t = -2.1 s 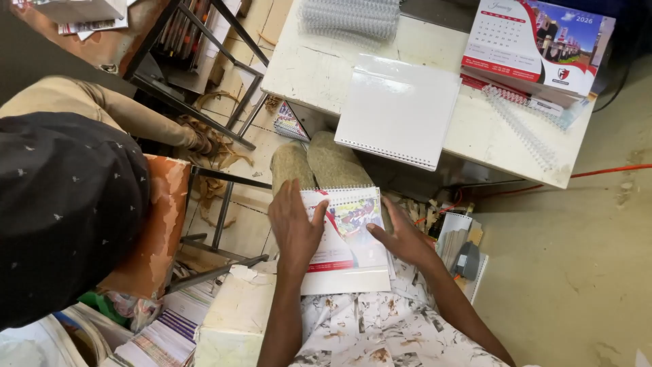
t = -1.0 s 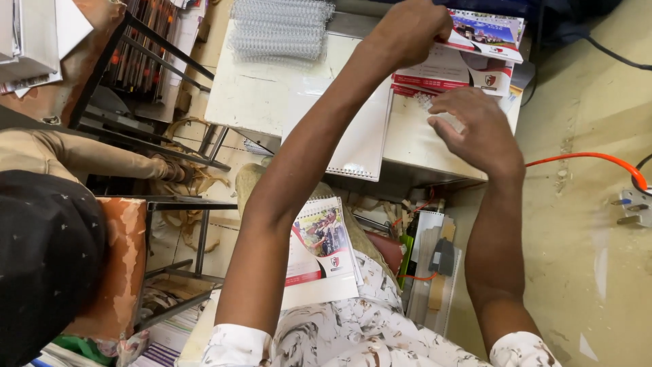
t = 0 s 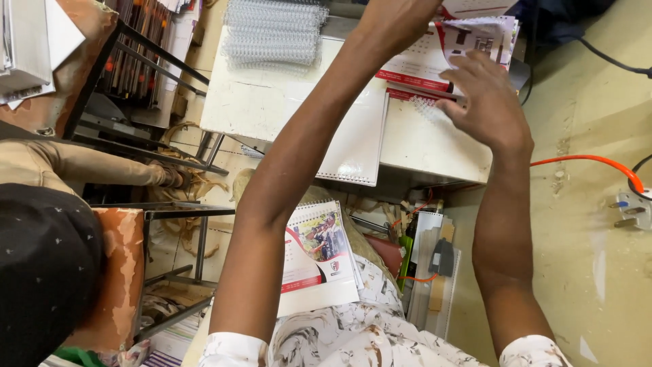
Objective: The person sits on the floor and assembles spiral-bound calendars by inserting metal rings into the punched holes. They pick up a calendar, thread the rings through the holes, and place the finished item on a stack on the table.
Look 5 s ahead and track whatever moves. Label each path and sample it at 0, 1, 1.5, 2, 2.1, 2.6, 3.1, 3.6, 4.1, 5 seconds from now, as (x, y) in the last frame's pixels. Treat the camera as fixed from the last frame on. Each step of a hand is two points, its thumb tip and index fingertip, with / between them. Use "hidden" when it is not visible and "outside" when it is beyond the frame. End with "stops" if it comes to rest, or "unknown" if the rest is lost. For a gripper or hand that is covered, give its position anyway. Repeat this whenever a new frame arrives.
set of printed calendar pages: (464, 5) (461, 26) (460, 36) (417, 93) (408, 106) (355, 176) (315, 164) (302, 196) (368, 178) (321, 176)
white punched backing card: (351, 138) (351, 138) (351, 138) (351, 138) (351, 138) (351, 138) (351, 138) (351, 138) (327, 155) (334, 184)
left hand: (425, 27)/(446, 18) (426, 18)/(452, 7) (425, 44)/(449, 45) outside outside (345, 219)/(317, 171) (283, 169)/(281, 155) (290, 186)/(294, 182) (315, 219)/(312, 199) (281, 209)/(301, 201)
right hand: (438, 108)/(442, 76) (512, 53)/(520, 44) (464, 87)/(463, 73) (492, 78)/(481, 78) (504, 88)/(478, 86) (406, 176)/(392, 166) (364, 163)/(362, 146) (354, 184)/(351, 182) (416, 185)/(408, 179) (362, 192)/(350, 192)

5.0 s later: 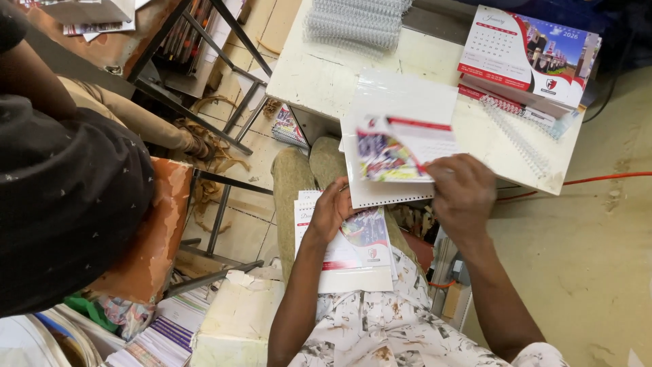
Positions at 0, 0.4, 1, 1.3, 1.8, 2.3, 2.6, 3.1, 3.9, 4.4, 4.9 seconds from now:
set of printed calendar pages: (405, 150) (404, 174) (422, 115) (421, 112) (424, 111) (434, 114) (427, 122) (394, 147) stops
white punched backing card: (392, 168) (409, 127) (429, 89) (429, 86) (436, 63) (442, 46) (438, 57) (391, 102) stops
white wire binding coil: (514, 139) (514, 139) (514, 139) (514, 139) (514, 139) (514, 139) (514, 139) (514, 139) (487, 127) (555, 93) (501, 144)
loose white wire binding coils: (522, 114) (522, 114) (522, 114) (522, 114) (522, 114) (522, 114) (522, 114) (522, 114) (539, 99) (551, 89) (494, 115)
left hand: (343, 182)/(358, 180) (362, 184)/(363, 175) (393, 112)/(381, 99) (392, 116)/(380, 100) (393, 120)/(379, 100) (400, 121)/(383, 100) (399, 130)/(381, 106) (360, 174)/(363, 182) (357, 172)/(364, 172) (357, 172)/(361, 175) (363, 173)/(368, 175)
right hand: (435, 175)/(424, 173) (454, 182)/(463, 150) (462, 118)/(480, 88) (454, 120)/(472, 92) (459, 117)/(462, 100) (473, 117)/(485, 83) (463, 128)/(474, 94) (495, 133)/(503, 124) (498, 141)/(496, 124) (560, 115)/(552, 93) (511, 146)/(514, 126)

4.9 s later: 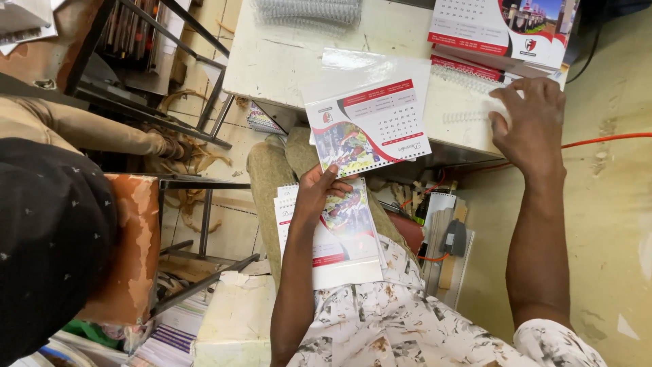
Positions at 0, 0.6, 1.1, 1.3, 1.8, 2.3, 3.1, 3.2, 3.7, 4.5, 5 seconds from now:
set of printed calendar pages: (367, 128) (371, 129) (369, 130) (368, 129) (369, 131) (369, 130) (378, 140) stops
white wire binding coil: (481, 116) (378, 182) (366, 183) (368, 182) (355, 179) (369, 174) (366, 188) (366, 187) (368, 187) (362, 186) (361, 187)
left hand: (336, 165)/(344, 165) (343, 166)/(344, 175) (341, 168)/(346, 174) (340, 167)/(346, 175) (350, 175)/(344, 171) (342, 175)/(342, 175) (350, 176)/(348, 189) (353, 183)/(349, 189) (353, 179)/(349, 187) (349, 177)/(344, 183) (349, 177)/(343, 184)
right hand: (492, 117)/(494, 94) (395, 181)/(388, 165) (368, 185)/(352, 180) (366, 184)/(353, 180) (352, 204)/(361, 210) (358, 171)/(366, 189) (366, 175)/(365, 188) (365, 173)/(364, 186) (378, 172)/(374, 184) (390, 172)/(385, 180) (410, 171)/(406, 180)

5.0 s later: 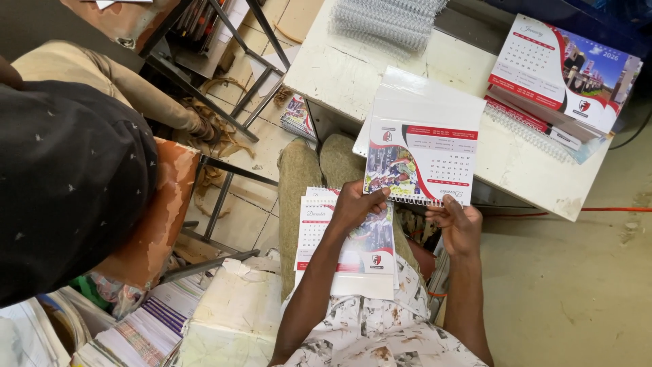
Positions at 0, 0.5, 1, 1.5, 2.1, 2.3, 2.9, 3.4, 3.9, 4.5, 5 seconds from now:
set of printed calendar pages: (421, 163) (421, 165) (423, 162) (420, 162) (419, 159) (420, 160) (418, 159) (418, 160) (411, 178) (370, 237) (360, 243)
white punched backing card: (427, 110) (428, 112) (430, 110) (425, 109) (423, 107) (424, 107) (424, 106) (423, 107) (423, 121) (398, 275) (363, 292)
white wire binding coil: (414, 201) (413, 201) (412, 202) (413, 200) (413, 198) (415, 199) (413, 199) (413, 199) (399, 218) (341, 204) (360, 214)
left hand: (390, 190)/(382, 197) (390, 191)/(381, 198) (392, 191)/(381, 200) (395, 193)/(381, 202) (396, 192)/(383, 193) (396, 194)/(384, 190) (393, 190)/(380, 193) (392, 186)/(383, 196) (378, 205)/(371, 211) (335, 238)/(331, 212) (327, 222)/(307, 190)
right hand: (445, 199)/(439, 207) (463, 202)/(459, 206) (460, 198)/(451, 213) (462, 194)/(452, 216) (456, 196)/(450, 206) (454, 196)/(446, 204) (426, 193)/(421, 207) (452, 195)/(443, 211) (450, 217)/(433, 201) (416, 244)/(410, 256) (407, 266)/(396, 263)

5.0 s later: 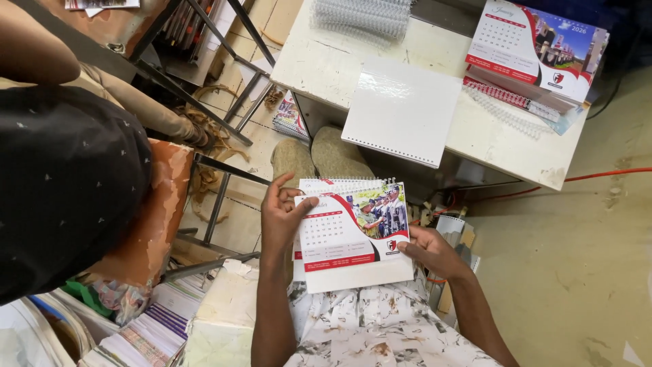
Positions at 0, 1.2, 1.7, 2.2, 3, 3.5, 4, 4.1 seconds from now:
white wire binding coil: (346, 190) hidden hidden hidden hidden hidden (371, 192) (371, 192)
set of printed calendar pages: (533, 49) (528, 54) (543, 32) (564, 5) (555, 23) (549, 22) (450, 109) (439, 102)
left hand: (318, 204)/(296, 177) (494, 81)/(514, 59) unknown
right hand: (399, 243)/(389, 241) (460, 221)/(447, 218) (520, 95)/(525, 77) (530, 78)/(534, 68) (553, 56)/(559, 76) outside/(569, 65) (494, 130)/(477, 120) (472, 121)/(468, 115)

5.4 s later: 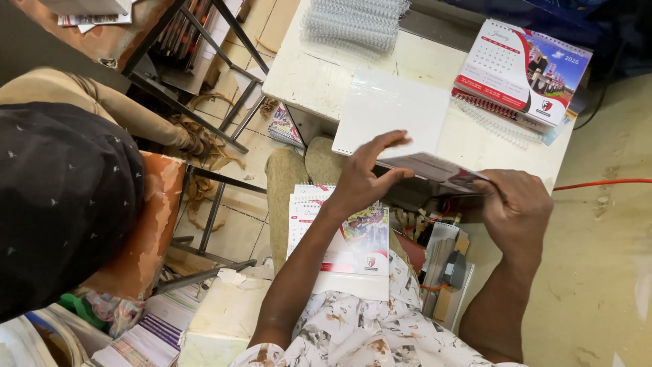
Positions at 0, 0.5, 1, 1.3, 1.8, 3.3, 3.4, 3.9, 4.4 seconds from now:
set of printed calendar pages: (438, 170) (464, 152) (402, 165) (403, 160) (428, 128) (397, 148) stops
white punched backing card: (392, 117) (390, 148) (401, 117) (403, 106) (438, 117) (392, 102) stops
loose white wire binding coils: (491, 123) (491, 123) (491, 123) (491, 123) (491, 123) (491, 123) (491, 123) (490, 122) (477, 124)
left hand: (407, 174)/(404, 139) (372, 191)/(388, 180) (356, 189)/(353, 182) (371, 173)/(369, 168) (382, 125)/(379, 108) (357, 178)/(363, 182) (359, 176)/(364, 180) stops
right hand: (483, 176)/(479, 177) (502, 170)/(500, 173) (413, 199)/(412, 196) (438, 191)/(458, 171) (463, 139)/(470, 121) (497, 146)/(503, 141) (489, 151)/(499, 147) (490, 144)/(494, 137) (497, 121)/(501, 120)

